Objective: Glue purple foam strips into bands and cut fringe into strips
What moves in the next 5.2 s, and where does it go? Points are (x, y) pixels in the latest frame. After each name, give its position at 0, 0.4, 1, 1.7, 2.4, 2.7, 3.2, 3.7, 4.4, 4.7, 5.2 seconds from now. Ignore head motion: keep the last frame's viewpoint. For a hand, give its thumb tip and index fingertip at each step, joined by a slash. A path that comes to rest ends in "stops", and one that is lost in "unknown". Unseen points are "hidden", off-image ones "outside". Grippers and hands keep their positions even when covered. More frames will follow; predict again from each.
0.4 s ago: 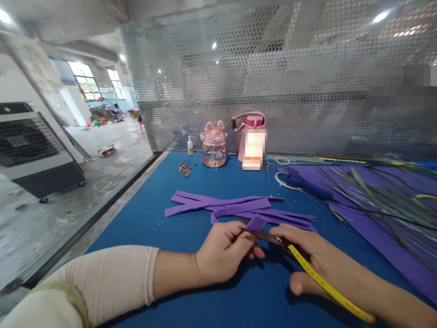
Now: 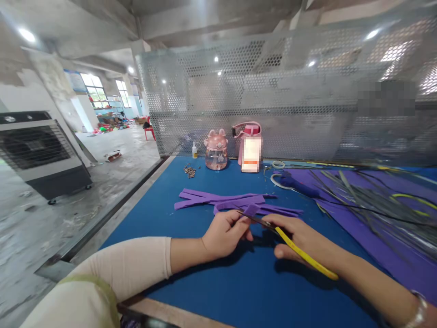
scissors with yellow and red handles: (279, 232) (261, 227) (269, 233) (270, 235) (270, 230) (270, 231) (271, 230) (270, 233) (272, 228) stops
purple foam strip: (248, 213) (233, 202) (235, 204) (243, 214) (239, 209) (241, 213) stops
left hand: (252, 217)/(252, 233) (237, 208)/(242, 218) (239, 211)/(238, 219) (244, 223)/(244, 227) (240, 213)/(237, 219) (243, 217)/(241, 221) (241, 217)/(240, 221) (241, 217)/(240, 221) (242, 216)/(240, 221) (243, 216)/(243, 218) (245, 217)/(242, 223)
right hand: (269, 253)/(258, 230) (250, 244)/(243, 222) (251, 239)/(251, 222) (253, 241)/(251, 225) (254, 237)/(253, 221) (254, 239)/(251, 225) (254, 236)/(254, 228) (253, 242)/(250, 226) (256, 235)/(255, 224) (255, 240)/(252, 224) (255, 235)/(255, 227)

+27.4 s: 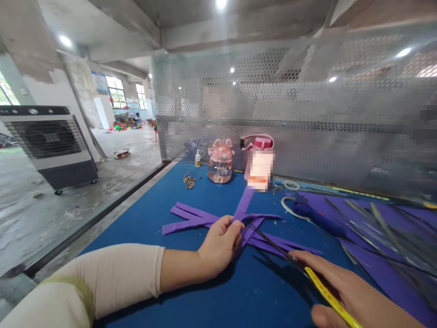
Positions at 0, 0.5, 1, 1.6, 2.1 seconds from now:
scissors with yellow and red handles: (307, 271) (304, 264) (297, 269) (291, 265) (288, 268)
purple foam strip: (240, 213) (237, 215) (235, 214) (245, 222) (255, 233)
left hand: (247, 219)/(242, 230) (242, 216)/(240, 227) (242, 216)/(240, 226) (248, 226)/(246, 236) (252, 238)/(250, 250)
right hand: (297, 306)/(282, 257) (289, 287)/(280, 248) (291, 293)/(278, 255) (280, 294)/(272, 251) (276, 301)/(263, 253)

